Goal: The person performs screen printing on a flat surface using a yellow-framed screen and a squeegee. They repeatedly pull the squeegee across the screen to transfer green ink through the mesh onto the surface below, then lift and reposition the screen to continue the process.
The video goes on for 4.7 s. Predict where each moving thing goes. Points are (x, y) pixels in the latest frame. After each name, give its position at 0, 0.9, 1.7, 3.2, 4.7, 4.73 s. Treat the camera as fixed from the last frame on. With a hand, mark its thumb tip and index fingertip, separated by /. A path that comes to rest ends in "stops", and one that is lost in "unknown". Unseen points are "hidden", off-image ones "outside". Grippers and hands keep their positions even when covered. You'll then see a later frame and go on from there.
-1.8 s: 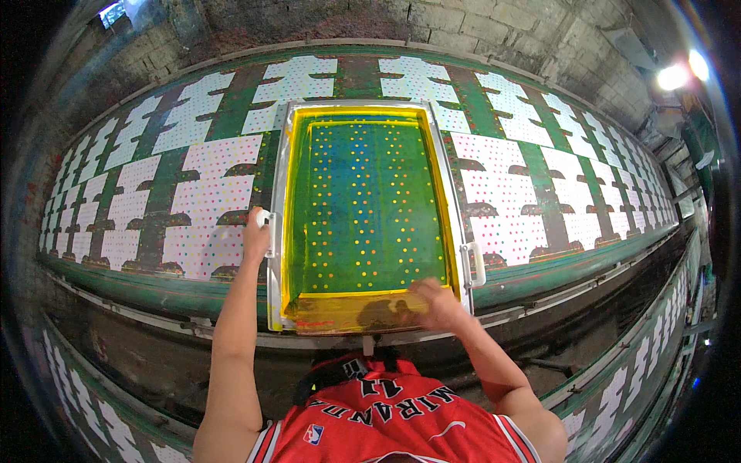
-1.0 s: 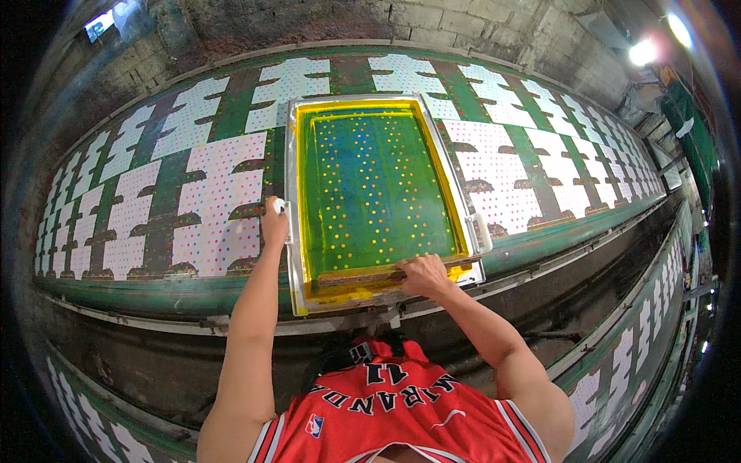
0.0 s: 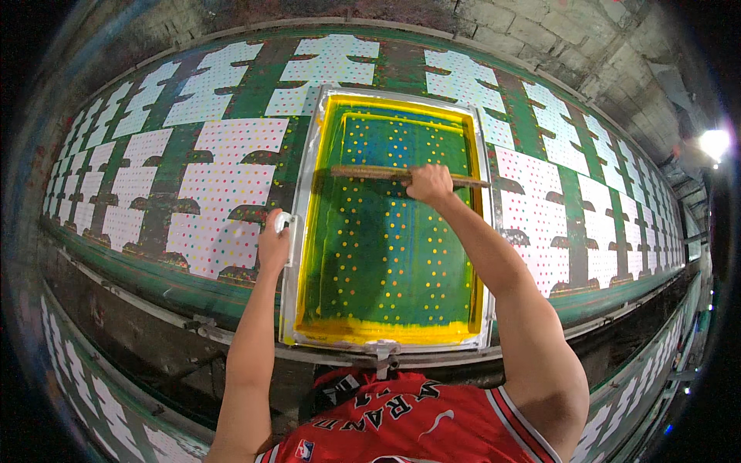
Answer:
yellow-edged printing screen with handles: (393, 215) (391, 206) (393, 218) (495, 222) (522, 234) (522, 235)
wooden squeegee: (409, 176) (413, 108) (402, 275) (486, 330) (540, 326) (540, 326)
left hand: (284, 232)/(279, 211) (282, 234)/(275, 214) (283, 224)/(277, 203) (365, 217)/(359, 192) (448, 243)/(441, 222) (448, 241)/(442, 220)
right hand: (407, 185)/(417, 179) (408, 117)/(417, 111) (404, 284)/(410, 279) (564, 264)/(554, 279) (566, 313)/(571, 297) (560, 328)/(562, 308)

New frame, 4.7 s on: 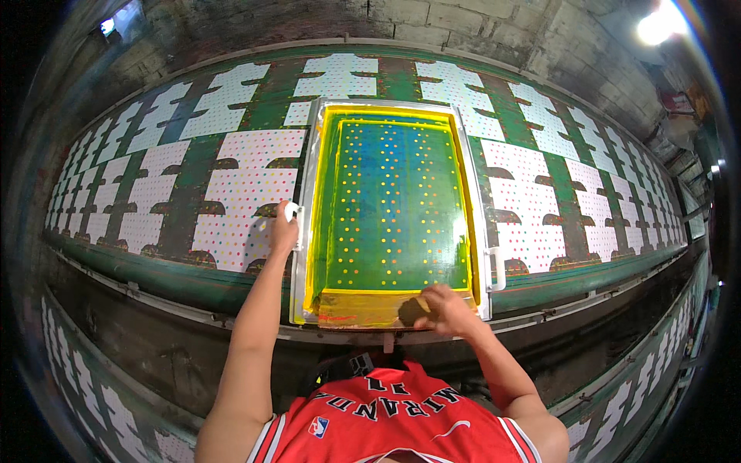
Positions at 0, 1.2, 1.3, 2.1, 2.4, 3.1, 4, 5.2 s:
yellow-edged printing screen with handles: (390, 208) (393, 204) (392, 204) (388, 197) (388, 198) (391, 203) (393, 206) (404, 199)
wooden squeegee: (395, 309) (402, 294) (403, 271) (400, 123) (401, 110) (405, 188) (402, 307) (396, 306)
left hand: (293, 217)/(286, 198) (296, 217)/(294, 196) (295, 218)/(293, 198) (292, 225)/(286, 208) (290, 226)/(285, 209) (292, 221)/(287, 202) (288, 215)/(286, 194) (280, 207)/(277, 184)
right hand: (429, 314)/(431, 289) (410, 304)/(409, 291) (409, 282)/(409, 269) (397, 127)/(405, 125) (398, 115)/(406, 110) (403, 195)/(411, 190) (400, 323)/(411, 303) (490, 251)/(493, 258)

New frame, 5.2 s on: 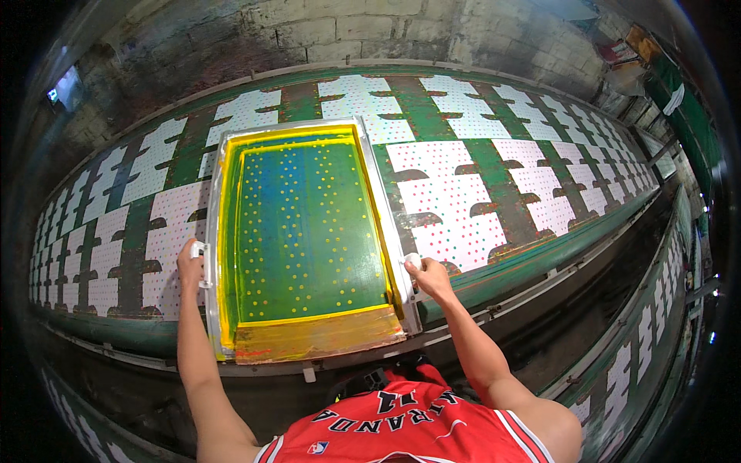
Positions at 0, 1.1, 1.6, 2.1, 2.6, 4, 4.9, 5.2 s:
yellow-edged printing screen with handles: (304, 231) (441, 204) (448, 202) (447, 204) (440, 212) (443, 210) (437, 205) (437, 204)
wooden squeegee: (320, 336) (461, 299) (468, 293) (468, 292) (479, 291) (479, 285) (425, 141) (424, 129)
left hand: (201, 260)/(196, 239) (343, 244)/(333, 224) (360, 241)/(349, 222) (355, 241)/(345, 222) (358, 244)/(347, 225) (358, 243)/(349, 223) (366, 250)/(355, 232) (366, 251)/(354, 234)
right hand: (407, 264)/(418, 269) (521, 231)/(523, 240) (528, 228)/(529, 238) (528, 230)/(530, 237) (510, 287)/(507, 270) (490, 291)/(493, 280) (434, 145)/(436, 141) (429, 134)/(434, 129)

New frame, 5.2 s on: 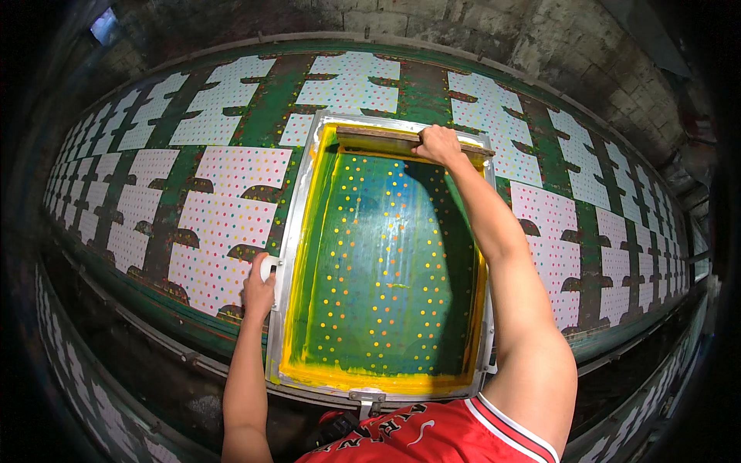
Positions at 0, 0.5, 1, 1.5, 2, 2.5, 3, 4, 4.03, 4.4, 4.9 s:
yellow-edged printing screen with handles: (388, 249) (391, 255) (394, 261) (395, 281) (418, 273) (528, 270) (545, 274) (549, 277) (549, 277) (538, 273) (541, 274)
wooden squeegee: (416, 142) (408, 222) (382, 372) (381, 376) (394, 382) (512, 368) (525, 367) (533, 362) (533, 362) (540, 366) (543, 359)
left hand: (272, 276)/(266, 254) (273, 272)/(267, 249) (270, 265)/(270, 238) (267, 264)/(270, 236) (265, 254)/(262, 222) (421, 282)/(414, 258) (449, 289)/(444, 265) (460, 287)/(457, 263) stops
right hand: (416, 151)/(427, 145) (418, 229)/(424, 226) (382, 387)/(397, 376) (500, 343)/(505, 344) (522, 320)/(509, 338) (589, 307)/(580, 320) (595, 311)/(586, 323) (595, 315)/(590, 326) (595, 315)/(590, 326) (568, 364)/(573, 347) (559, 368)/(559, 358)

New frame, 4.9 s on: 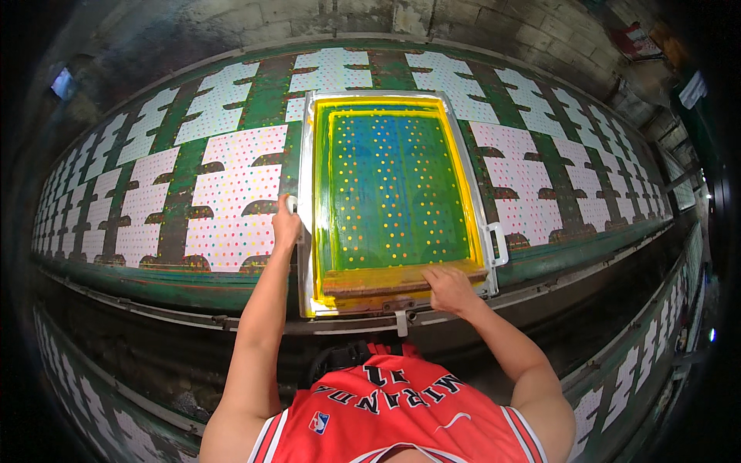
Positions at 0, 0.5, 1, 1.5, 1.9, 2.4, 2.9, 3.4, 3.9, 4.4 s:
yellow-edged printing screen with handles: (391, 194) (389, 198) (386, 193) (383, 188) (384, 187) (387, 193) (393, 196) (401, 201) (406, 195) (506, 182)
wooden squeegee: (404, 281) (408, 288) (387, 211) (386, 120) (386, 106) (396, 160) (408, 289) (409, 294) (417, 291) (524, 270)
left hand: (291, 215)/(286, 193) (294, 214)/(290, 193) (296, 205)/(287, 198) (293, 212)/(283, 206) (291, 213)/(281, 206) (288, 211)/(279, 202) (290, 204)/(281, 194) (287, 207)/(280, 191) (278, 195)/(275, 175) (411, 193)/(401, 174)
right hand: (432, 292)/(426, 278) (418, 296)/(417, 289) (386, 220)/(390, 215) (388, 125)/(390, 123) (391, 107)/(393, 106) (400, 164)/(399, 160) (402, 299)/(412, 289) (492, 236)/(500, 239) (502, 225)/(499, 244) (568, 217)/(567, 231)

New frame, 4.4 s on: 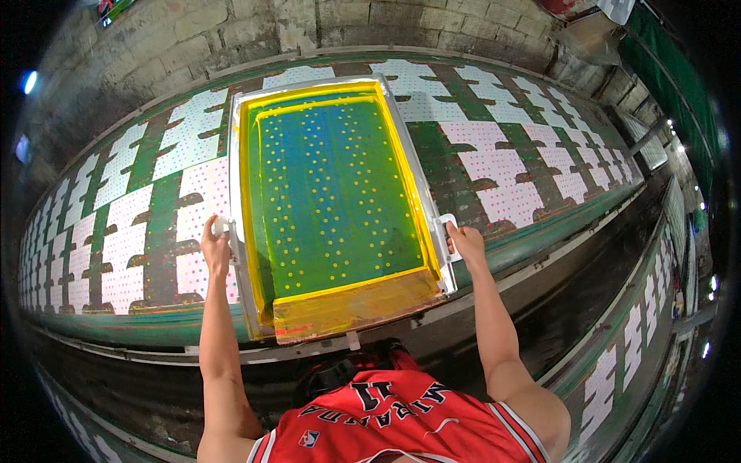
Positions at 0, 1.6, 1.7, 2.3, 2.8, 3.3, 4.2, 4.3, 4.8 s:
yellow-edged printing screen with handles: (330, 200) (372, 207) (372, 207) (373, 203) (375, 204) (369, 201) stops
wooden squeegee: (359, 307) (408, 301) (407, 300) (406, 285) (408, 289) (374, 182) (357, 117) (359, 121) (385, 214)
left hand: (225, 234)/(215, 217) (278, 241)/(267, 223) (278, 241)/(267, 223) (280, 237)/(272, 219) (280, 238)/(275, 216) (280, 243)/(272, 222) (278, 247)/(271, 229) (278, 247)/(271, 228) (276, 242)/(269, 222)
right hand: (447, 222)/(452, 241) (438, 295)/(434, 271) (438, 301)/(431, 279) (417, 292)/(413, 281) (419, 297)/(416, 287) (383, 188)/(380, 182) (361, 120)/(363, 117) (361, 126)/(365, 122) (390, 219)/(392, 216)

